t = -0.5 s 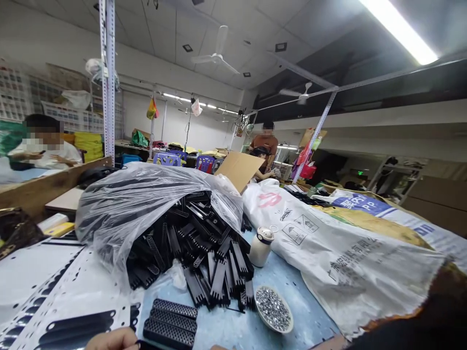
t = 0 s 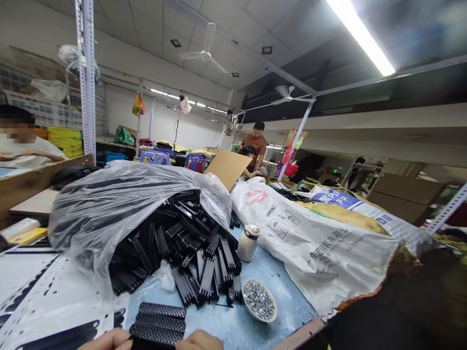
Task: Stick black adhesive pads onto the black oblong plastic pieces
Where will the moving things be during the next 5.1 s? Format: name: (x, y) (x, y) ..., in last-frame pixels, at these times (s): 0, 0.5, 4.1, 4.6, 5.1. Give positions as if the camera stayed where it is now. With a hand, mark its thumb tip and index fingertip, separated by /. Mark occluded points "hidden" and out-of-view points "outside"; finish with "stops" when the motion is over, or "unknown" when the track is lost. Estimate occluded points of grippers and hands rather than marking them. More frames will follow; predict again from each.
black adhesive pad: hidden (156, 348) hidden (156, 349) (168, 339)

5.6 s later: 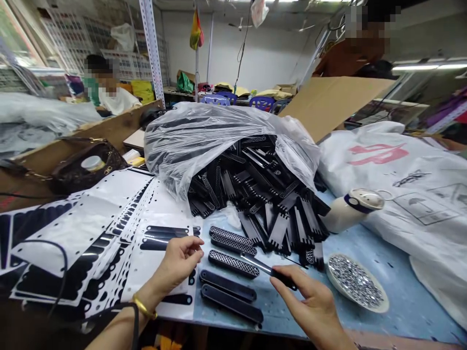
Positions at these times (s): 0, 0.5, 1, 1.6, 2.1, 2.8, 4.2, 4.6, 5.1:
black adhesive pad: (267, 270) (237, 259) (232, 260) stops
left hand: (204, 251)/(206, 245) (210, 259)/(217, 251) (212, 257)/(217, 252) (212, 257)/(217, 253) (212, 256)/(217, 250) (212, 258)/(218, 251) (213, 248)/(215, 252) (215, 249)/(214, 253) (217, 249)/(214, 254)
right hand: (276, 273)/(273, 271) (248, 260)/(243, 257) (243, 260)/(238, 257) (242, 262)/(236, 261) (243, 261)/(236, 261) (243, 261)/(237, 267) (243, 260)/(237, 262) (241, 262)/(236, 262) (246, 264)/(237, 256)

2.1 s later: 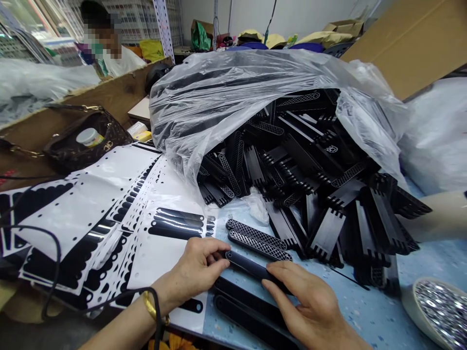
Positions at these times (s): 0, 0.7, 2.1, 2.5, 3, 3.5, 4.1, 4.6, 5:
left hand: (227, 260)/(235, 252) (228, 262)/(235, 253) (229, 250)/(231, 253) (232, 252)/(230, 256) (235, 253)/(231, 257) (233, 254)/(230, 259) (232, 258)/(228, 262) (229, 258)/(227, 267) (254, 260)/(244, 262)
right hand: (271, 275)/(261, 273) (271, 275)/(261, 280) (271, 274)/(262, 273) (269, 277)/(261, 273) (276, 280)/(264, 268) (335, 303)/(324, 296) (285, 275)/(287, 296) (270, 269)/(287, 289) (289, 269)/(289, 294)

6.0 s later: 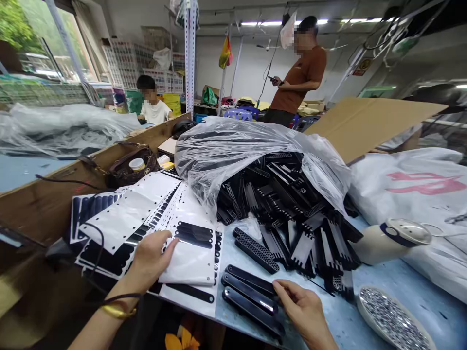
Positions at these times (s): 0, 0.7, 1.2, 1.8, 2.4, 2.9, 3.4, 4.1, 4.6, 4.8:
white backing sheet of black pads: (190, 253) (190, 246) (185, 259) (187, 286) (178, 252) stops
black adhesive pad: (193, 241) (193, 241) (193, 241) (194, 254) (271, 241) (254, 262) (263, 251) (284, 264) (262, 262) (259, 259)
left hand: (177, 239)/(175, 242) (164, 238)/(167, 237) (172, 247)/(167, 249) (181, 265)/(176, 273) (159, 237)/(161, 229) (247, 248)/(238, 261) (256, 236)/(248, 243) (242, 267)/(243, 268) (235, 251)/(238, 252) (235, 249)/(240, 246)
right hand: (274, 279)/(274, 287) (190, 279)/(183, 275) (184, 290)/(176, 284) (177, 257)/(183, 263) (285, 247)/(284, 244) (289, 289)/(282, 274) (281, 259)/(275, 254) (296, 268)/(290, 264) (278, 263)/(273, 260) (277, 263)/(270, 260)

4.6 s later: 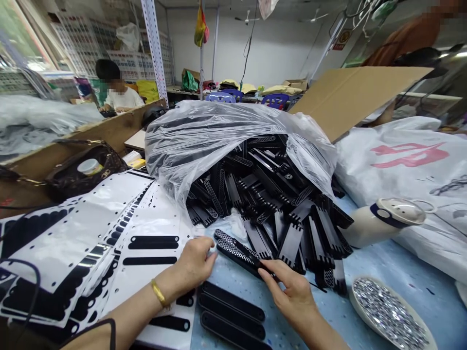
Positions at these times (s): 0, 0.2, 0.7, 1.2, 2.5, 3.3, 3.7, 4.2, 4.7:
black adhesive pad: (247, 262) (242, 259) (235, 271) (225, 265) (228, 264) (228, 266) (232, 262) (228, 265) (228, 265)
black oblong lattice plastic piece: (236, 254) (237, 252) (236, 274) stops
left hand: (215, 256)/(218, 256) (215, 253)/(222, 249) (213, 270)/(218, 266) stops
right hand: (262, 267)/(256, 263) (261, 267)/(253, 264) (259, 281)/(250, 275) (251, 279)/(242, 274) (253, 276)/(245, 274) stops

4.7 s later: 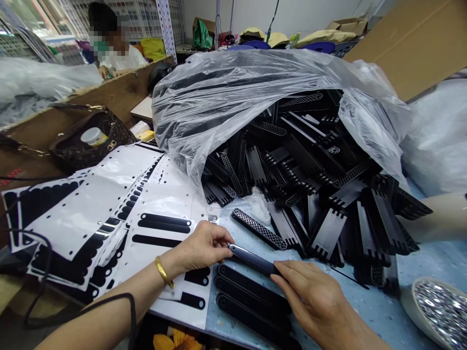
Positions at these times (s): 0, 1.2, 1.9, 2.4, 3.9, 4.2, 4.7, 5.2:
left hand: (232, 254)/(234, 251) (232, 256)/(234, 249) (234, 240)/(232, 246) (235, 242)/(231, 250) (232, 260)/(238, 249) stops
right hand: (281, 270)/(269, 267) (280, 270)/(268, 269) (278, 270)/(268, 269) (279, 270)/(268, 270) (279, 276)/(271, 282) (278, 276)/(272, 285) (295, 278)/(281, 280) (287, 276)/(273, 270)

